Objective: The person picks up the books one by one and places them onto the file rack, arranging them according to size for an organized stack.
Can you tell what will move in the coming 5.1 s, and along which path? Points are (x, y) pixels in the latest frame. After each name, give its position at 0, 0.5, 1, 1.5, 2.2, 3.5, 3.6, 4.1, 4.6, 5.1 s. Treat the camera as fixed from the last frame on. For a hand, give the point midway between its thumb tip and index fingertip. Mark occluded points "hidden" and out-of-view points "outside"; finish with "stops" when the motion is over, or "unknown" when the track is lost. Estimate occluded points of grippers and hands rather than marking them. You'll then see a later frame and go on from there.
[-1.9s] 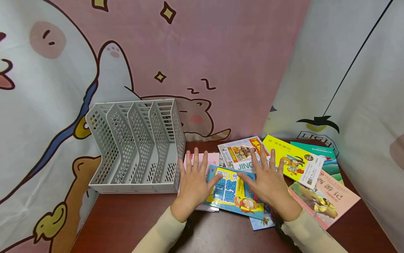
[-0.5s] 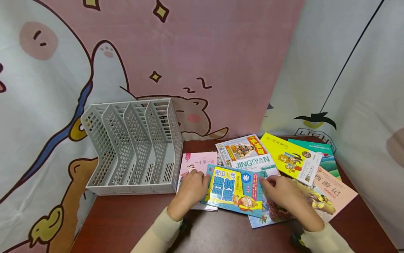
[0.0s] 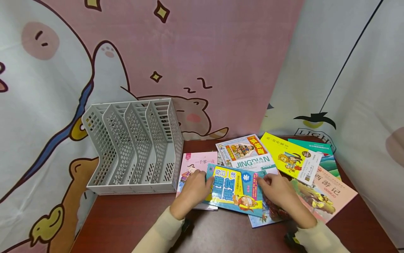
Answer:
blue and yellow book: (234, 190) (234, 189) (233, 188) (234, 186) (233, 171) (237, 169) (238, 167) (237, 167) (235, 177) (235, 182)
left hand: (212, 180) (211, 178) (212, 173) (214, 169) (210, 154) (214, 154) (214, 155) (214, 157) (217, 157) (219, 157)
right hand: (263, 183) (263, 183) (262, 181) (262, 180) (258, 157) (262, 152) (264, 152) (263, 152) (253, 166) (245, 171)

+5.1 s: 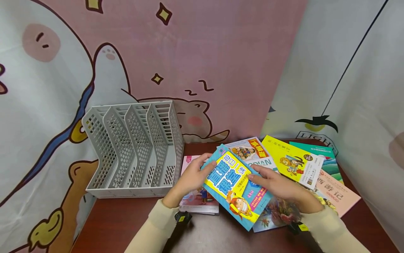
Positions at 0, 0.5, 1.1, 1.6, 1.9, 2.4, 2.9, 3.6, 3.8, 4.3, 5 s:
blue and yellow book: (237, 186) (229, 176) (225, 174) (226, 174) (225, 173) (212, 166) (184, 154) (152, 149) (151, 149) (140, 145) (110, 125)
left hand: (220, 160) (213, 149) (222, 149) (224, 152) (223, 151) (211, 147) (179, 137) (144, 134) (143, 135) (128, 131) (97, 111)
right hand: (247, 174) (248, 170) (243, 173) (243, 172) (240, 172) (230, 175) (212, 168) (181, 166) (174, 166) stops

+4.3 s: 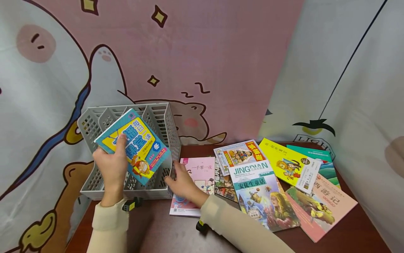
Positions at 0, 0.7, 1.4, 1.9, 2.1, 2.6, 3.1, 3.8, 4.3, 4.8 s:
blue and yellow book: (134, 147) (104, 126) (134, 131) (140, 138) (142, 142) (145, 149) (146, 147) (144, 142) stops
left hand: (123, 132) (90, 112) (131, 118) (144, 133) (146, 135) (151, 138) (148, 133) (150, 134) (173, 145) (205, 160)
right hand: (170, 169) (170, 168) (170, 168) (170, 168) (171, 168) (171, 168) (171, 169) (177, 172) (205, 164) (238, 163)

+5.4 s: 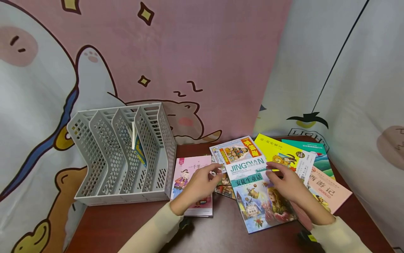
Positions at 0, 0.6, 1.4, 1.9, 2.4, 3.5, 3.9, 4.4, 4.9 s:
white and teal JINGDIAN book: (258, 191) (258, 191) (261, 192) (257, 177) (241, 170) (231, 167) (229, 165) (224, 173) (222, 173)
left hand: (225, 171) (236, 191) (238, 193) (236, 175) (229, 162) (221, 159) (220, 158) (207, 143) (211, 143)
right hand: (269, 168) (278, 180) (278, 177) (277, 165) (262, 161) (250, 162) (248, 161) (243, 166) (241, 167)

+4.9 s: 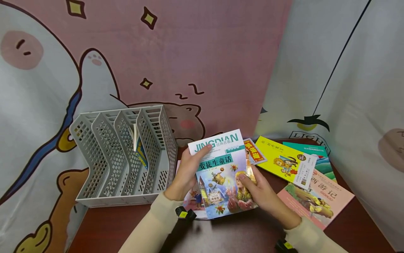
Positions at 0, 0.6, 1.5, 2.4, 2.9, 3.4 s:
white and teal JINGDIAN book: (223, 174) (219, 174) (204, 168) (172, 161) (143, 157) (126, 160)
left hand: (212, 145) (212, 147) (198, 146) (158, 142) (124, 144) (101, 149)
right hand: (242, 169) (239, 169) (230, 178) (209, 178) (192, 183) (175, 177)

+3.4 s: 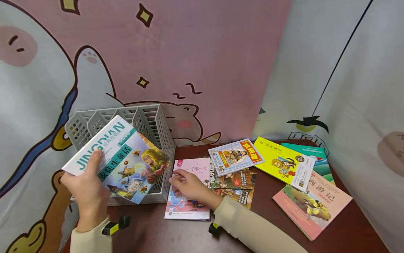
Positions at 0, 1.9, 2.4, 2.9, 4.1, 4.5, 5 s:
white and teal JINGDIAN book: (121, 160) hidden hidden (65, 143) (101, 141) (106, 143) (107, 151)

